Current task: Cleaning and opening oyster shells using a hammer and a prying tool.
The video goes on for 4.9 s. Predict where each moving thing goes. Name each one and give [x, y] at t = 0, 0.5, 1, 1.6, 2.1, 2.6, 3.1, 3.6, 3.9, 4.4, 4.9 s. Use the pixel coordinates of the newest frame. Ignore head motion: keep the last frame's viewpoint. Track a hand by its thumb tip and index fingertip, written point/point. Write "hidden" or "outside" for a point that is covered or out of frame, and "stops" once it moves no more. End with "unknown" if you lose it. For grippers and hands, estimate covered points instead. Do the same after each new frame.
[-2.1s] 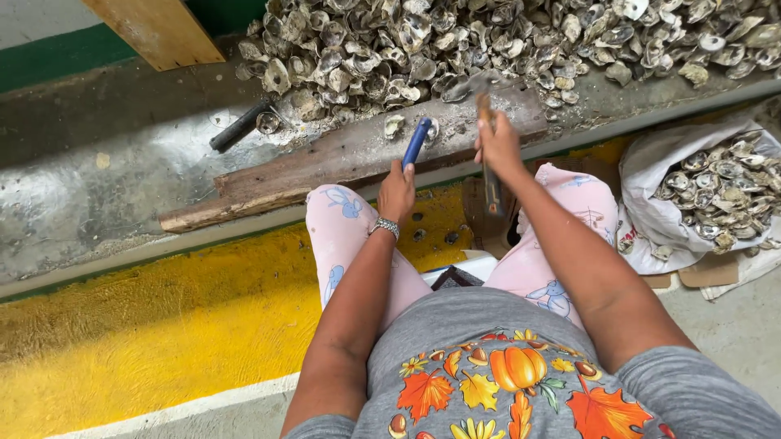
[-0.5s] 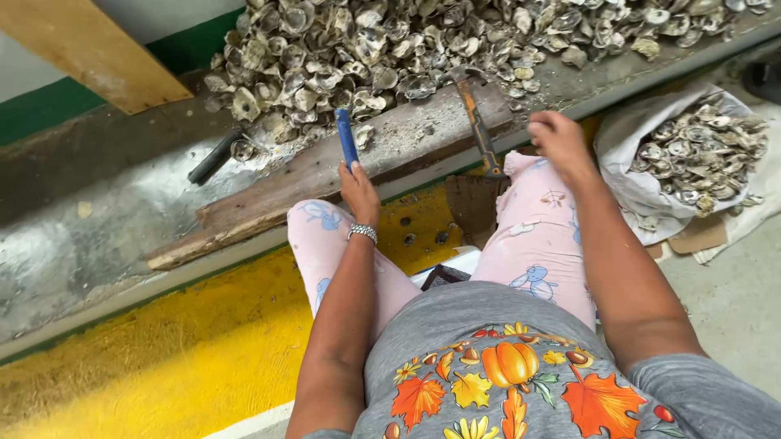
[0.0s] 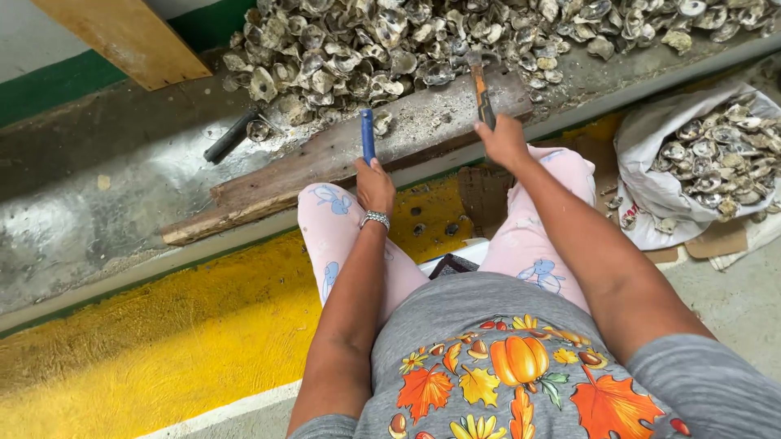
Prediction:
blue-handled prying tool: [367, 137] [375, 144] [374, 144] [377, 142] [390, 138] [406, 139] [381, 137] [371, 134] [366, 132] [369, 123] [368, 125]
orange and black claw hammer: [483, 104] [415, 137] [426, 130] [418, 125] [481, 93] [475, 102] stops
oyster shell: [382, 123] [382, 123] [382, 123] [382, 123] [391, 114] [443, 115] [689, 113] hidden hidden hidden hidden
oyster shell: hidden hidden hidden hidden hidden hidden hidden hidden hidden [415, 1] outside
left hand: [373, 160]/[366, 163] [377, 165]/[370, 168] [379, 166]/[370, 167] [381, 168]/[370, 166] [388, 162]/[378, 154] [398, 166]/[390, 151] [381, 161]/[372, 153] [379, 157]/[368, 152] [377, 153]/[365, 148] [378, 144]/[369, 143] [378, 145]/[369, 143]
right hand: [475, 131]/[490, 133] [434, 179]/[443, 154] [440, 163]/[449, 155] [443, 158]/[452, 149] [470, 111]/[480, 117] [440, 121]/[435, 115] [699, 111]/[694, 108] [553, 101]/[547, 102] [440, 57]/[439, 58] [418, 20]/[428, 2] outside

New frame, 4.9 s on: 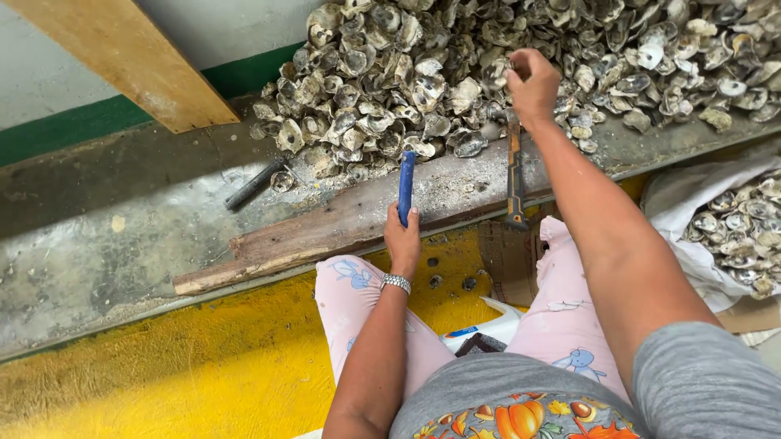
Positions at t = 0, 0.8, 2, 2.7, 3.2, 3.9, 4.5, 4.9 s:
blue-handled prying tool: [405, 185] [439, 196] [442, 198] [417, 189] [433, 202] [431, 206] [424, 205] [453, 209]
orange and black claw hammer: [514, 171] [524, 165] [497, 215] [538, 198] [529, 210] [498, 230] [528, 179] [529, 185]
oyster shell: [512, 71] [450, 199] [450, 199] [450, 199] [450, 199] [450, 199] [450, 199] [485, 193]
left hand: [414, 206]/[404, 202] [429, 217]/[419, 210] [436, 218]/[425, 210] [415, 212]/[409, 215] [424, 223]/[413, 221] [423, 225]/[412, 225] [419, 222]/[409, 223] [438, 227]/[425, 222]
right hand: [508, 70]/[509, 57] [509, 183]/[530, 174] [508, 240]/[513, 222] [522, 199]/[524, 204] [516, 218]/[519, 219] [496, 238]/[504, 222] [510, 179]/[519, 181] [480, 191]/[479, 175]

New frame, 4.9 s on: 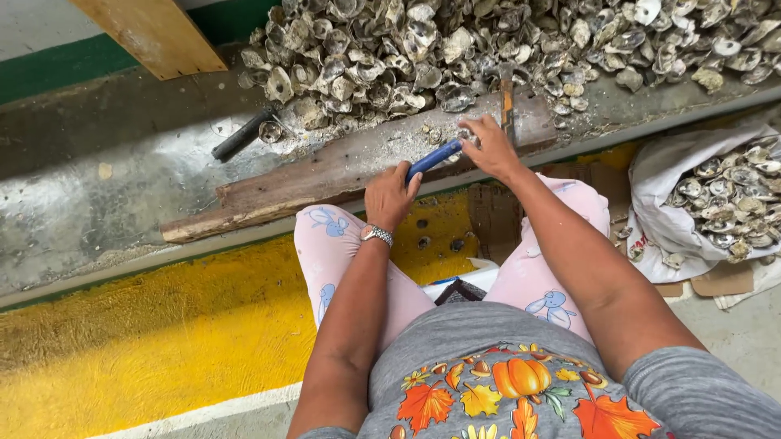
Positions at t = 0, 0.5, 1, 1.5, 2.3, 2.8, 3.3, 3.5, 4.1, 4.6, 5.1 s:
blue-handled prying tool: [434, 157] [411, 134] [391, 135] [387, 136] [391, 135] [391, 137] [391, 136] [392, 136] [395, 137] [396, 134] [396, 130]
oyster shell: [465, 137] [458, 137] [455, 138] [748, 133] hidden hidden hidden hidden hidden hidden hidden
oyster shell: hidden hidden hidden hidden hidden hidden hidden hidden hidden [450, 43] [454, 118]
left hand: [418, 175]/[407, 171] [406, 158]/[400, 162] [387, 154]/[382, 157] [386, 155]/[382, 161] [389, 155]/[384, 159] [390, 155]/[385, 161] [390, 155]/[385, 160] [390, 155]/[386, 161] stops
right hand: [463, 141]/[463, 126] [464, 134]/[470, 135] [464, 132]/[469, 130] [762, 146]/[764, 149] [437, 135]/[434, 117] [437, 149]/[431, 139] [510, 99]/[508, 93] [620, 141]/[622, 136] [552, 104]/[554, 99] [455, 64]/[447, 39] [458, 117]/[450, 105]

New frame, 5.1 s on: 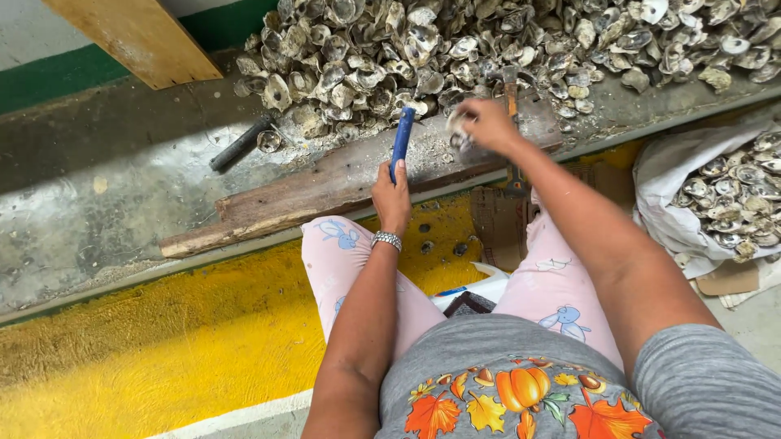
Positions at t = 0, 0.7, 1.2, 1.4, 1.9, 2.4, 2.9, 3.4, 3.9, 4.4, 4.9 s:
blue-handled prying tool: [402, 140] [415, 153] [420, 152] [419, 154] [418, 153] [419, 145] [439, 152] [453, 151] [394, 143] [376, 150] [352, 163]
orange and black claw hammer: [512, 122] [519, 143] [492, 167] [487, 174] [494, 159] [514, 122] [514, 127] [514, 127] [514, 127] [514, 127] [554, 93]
oyster shell: [460, 127] [438, 158] [438, 158] [438, 158] [438, 158] [437, 144] [455, 150] [472, 150] [577, 133] hidden hidden
left hand: [400, 163]/[397, 168] [410, 171]/[399, 173] [412, 173]/[400, 171] [412, 173]/[401, 171] [411, 174]/[401, 174] [415, 174]/[406, 176] [430, 175]/[420, 164] [438, 176]/[431, 158] [400, 169]/[389, 162] [395, 175]/[386, 175] [374, 185]/[368, 186]
right hand: [464, 125]/[456, 114] [505, 149]/[511, 153] [498, 197]/[508, 179] [497, 204]/[503, 184] [500, 194]/[507, 180] [500, 150]/[506, 154] [471, 145]/[491, 137] [469, 150]/[479, 169] [587, 147]/[585, 163] [551, 160]/[560, 152] [546, 127]/[564, 114]

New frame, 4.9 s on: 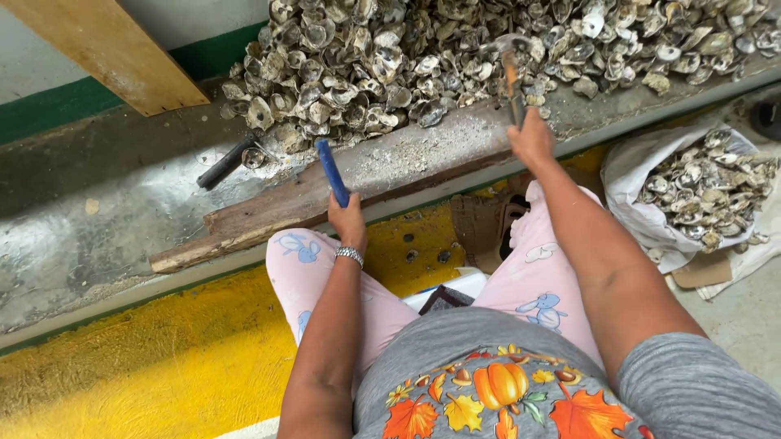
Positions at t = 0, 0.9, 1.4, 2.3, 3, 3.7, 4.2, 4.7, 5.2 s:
blue-handled prying tool: [332, 172] [317, 183] [300, 168] [323, 178] [327, 173] [381, 161] [382, 162] [375, 161] [405, 164]
orange and black claw hammer: [514, 95] [547, 89] [547, 89] [547, 89] [547, 89] [547, 89] [547, 89] [547, 89] [548, 107]
weathered wooden plank: [344, 185] [346, 172] [340, 166] [339, 181] [334, 181] [335, 190] stops
oyster shell: hidden hidden hidden hidden hidden hidden [521, 101] [424, 146] [420, 159]
left hand: [354, 192]/[349, 193] [344, 196]/[339, 196] [327, 179]/[310, 179] [344, 194]/[330, 198] [343, 192]/[329, 195] [388, 181]/[377, 180] [389, 180]/[379, 178] [382, 178]/[372, 180] [402, 180]/[391, 173]
right hand: [511, 127]/[527, 115] [512, 116]/[527, 126] [523, 76]/[522, 79] [524, 133]/[523, 141] [496, 149]/[514, 140] [528, 99]/[532, 86] [522, 110]/[531, 97] [427, 152]/[430, 150] [552, 139]/[569, 142]

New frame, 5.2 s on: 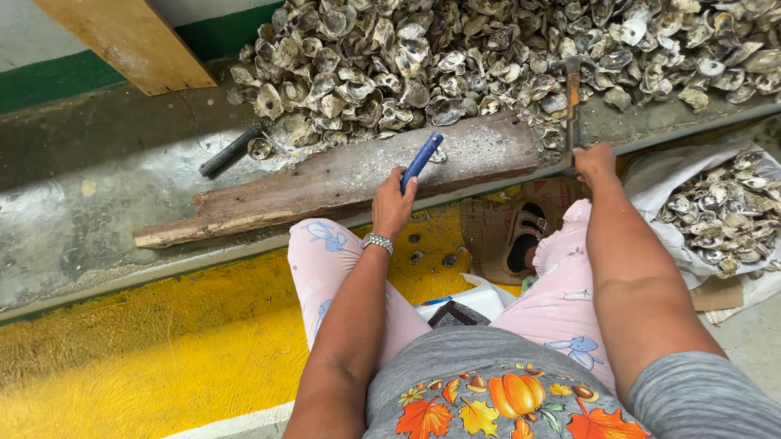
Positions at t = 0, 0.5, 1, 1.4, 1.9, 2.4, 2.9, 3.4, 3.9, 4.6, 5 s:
blue-handled prying tool: [420, 161] [424, 159] [424, 155] [424, 154] [425, 154] [428, 157] [427, 152] [422, 151] [427, 148] [422, 142] [401, 144]
orange and black claw hammer: [574, 115] [583, 108] [527, 151] [495, 168] [498, 151] [476, 168] [483, 155] [521, 116] [502, 125] stops
oyster shell: [437, 155] [437, 155] [437, 155] [437, 155] [437, 155] [437, 155] [437, 155] [437, 155] [451, 138] [453, 142] [523, 136]
left hand: [416, 178]/[405, 169] [417, 178]/[407, 168] [415, 174]/[406, 162] [414, 173]/[405, 163] [414, 177]/[406, 168] [416, 175]/[408, 166] [416, 174]/[407, 168] [415, 176]/[405, 166] [419, 172]/[411, 158] [416, 170]/[410, 154] [400, 167]/[393, 161]
right hand: [573, 148]/[590, 153] [572, 137]/[583, 137] [517, 208]/[529, 192] [503, 215]/[517, 186] [504, 199]/[522, 164] [494, 214]/[505, 181] [497, 202]/[507, 172] [502, 152]/[515, 149] [450, 139]/[454, 148] [461, 145]/[457, 144] [534, 139]/[531, 138]

